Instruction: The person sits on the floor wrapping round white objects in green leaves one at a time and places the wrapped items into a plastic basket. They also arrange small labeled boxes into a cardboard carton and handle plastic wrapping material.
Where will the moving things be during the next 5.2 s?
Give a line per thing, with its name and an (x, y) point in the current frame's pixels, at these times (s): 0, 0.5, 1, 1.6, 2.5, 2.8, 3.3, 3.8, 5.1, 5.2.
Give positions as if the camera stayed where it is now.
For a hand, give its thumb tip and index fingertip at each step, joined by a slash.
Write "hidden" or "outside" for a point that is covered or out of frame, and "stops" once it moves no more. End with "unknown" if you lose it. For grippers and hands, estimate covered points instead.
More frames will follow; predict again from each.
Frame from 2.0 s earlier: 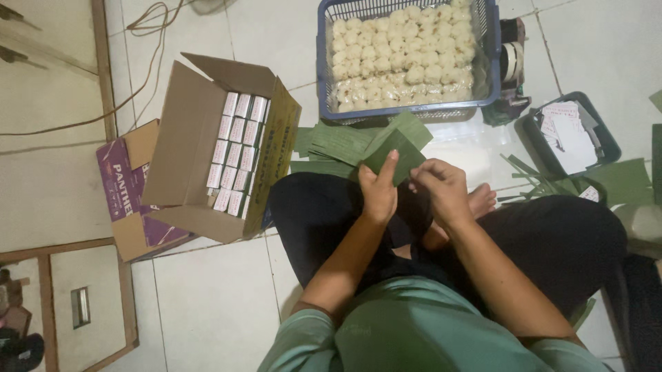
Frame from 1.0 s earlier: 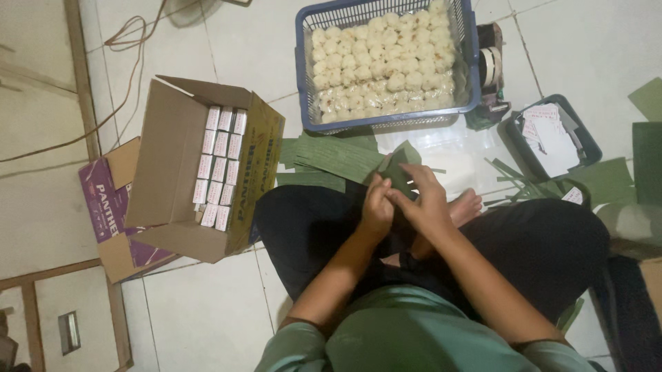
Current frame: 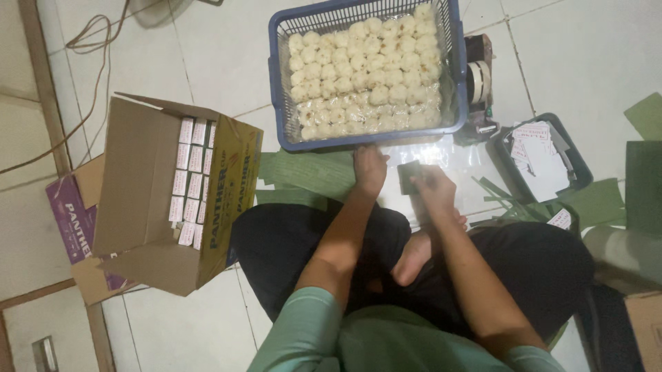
green leaf-wrapped packet: (410, 177) (417, 157) (363, 182) (364, 195) (371, 199) (377, 201) (365, 194) (353, 204) (373, 194) (385, 201)
white paper label with red print: hidden hidden hidden hidden hidden hidden (536, 146) (380, 190) hidden hidden
clear plastic wrapping sheet: (395, 157) (363, 181) (336, 200) (364, 191) (373, 202) (379, 204) (367, 195) (355, 204) (373, 192) (386, 201)
left hand: (392, 152)/(379, 144) (359, 154)/(360, 155) (325, 187)/(337, 190) (367, 189)/(362, 171) (378, 195)/(374, 172) (380, 194)/(380, 172) (376, 190)/(367, 166) (361, 201)/(345, 166) (374, 192)/(374, 179) (377, 192)/(380, 185)
right hand: (408, 171)/(416, 158) (416, 149)/(431, 145) (375, 186)/(383, 177) (383, 194)/(382, 190) (526, 151)/(536, 147) (524, 151)/(540, 144) (531, 140)/(537, 137) (387, 188)/(389, 177) (392, 209)/(383, 188) (404, 198)/(408, 170)

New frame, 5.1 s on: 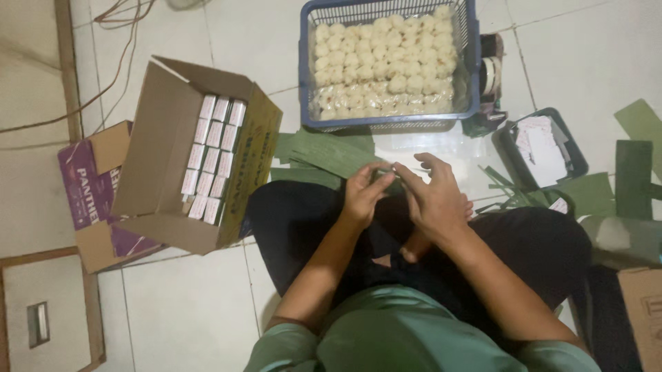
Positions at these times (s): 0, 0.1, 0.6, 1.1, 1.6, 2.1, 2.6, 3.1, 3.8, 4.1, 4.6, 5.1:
green leaf-wrapped packet: (389, 176) (399, 184) (413, 173) (422, 164) (416, 168) (388, 191) (328, 184) (194, 190) (194, 202) (197, 203) (191, 202) (183, 201)
white paper label with red print: hidden hidden hidden hidden hidden hidden (330, 180) (250, 190) (192, 197) (195, 204) (189, 201) (182, 201)
clear plastic wrapping sheet: (389, 174) (399, 185) (413, 175) (420, 164) (415, 164) (396, 185) (348, 176) hidden hidden hidden hidden hidden
left hand: (389, 175)/(389, 164) (391, 177)/(393, 171) (399, 167)/(403, 162) (413, 171)/(413, 162) (410, 182)/(417, 174) (398, 196)/(395, 187) (347, 193)/(337, 170) (203, 202)/(195, 187) (211, 203)/(194, 203) (231, 193)/(191, 202) (222, 173)/(187, 200) (256, 188)/(238, 178)
right hand: (407, 188)/(401, 166) (417, 181)/(424, 153) (490, 113)/(488, 114) (500, 115)/(500, 116) (429, 168)/(434, 146) (412, 188)/(406, 168) (361, 187)/(356, 139) (366, 165)/(368, 136) (353, 188)/(350, 164) (351, 195)/(347, 172) (363, 202)/(362, 178) (459, 194)/(462, 183)

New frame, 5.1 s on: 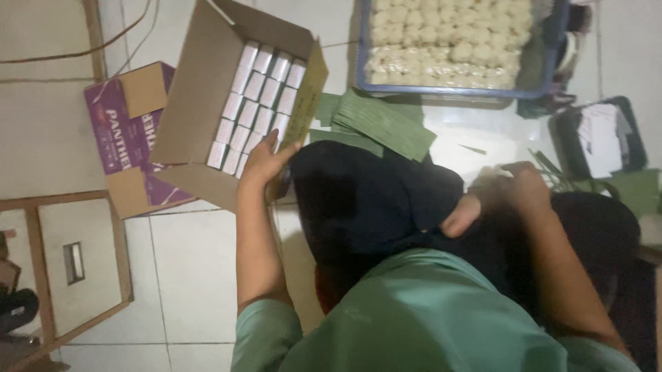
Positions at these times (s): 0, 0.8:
left hand: (293, 148)/(272, 135) (418, 171)/(418, 170)
right hand: (497, 175)/(502, 164) (471, 174)/(471, 147)

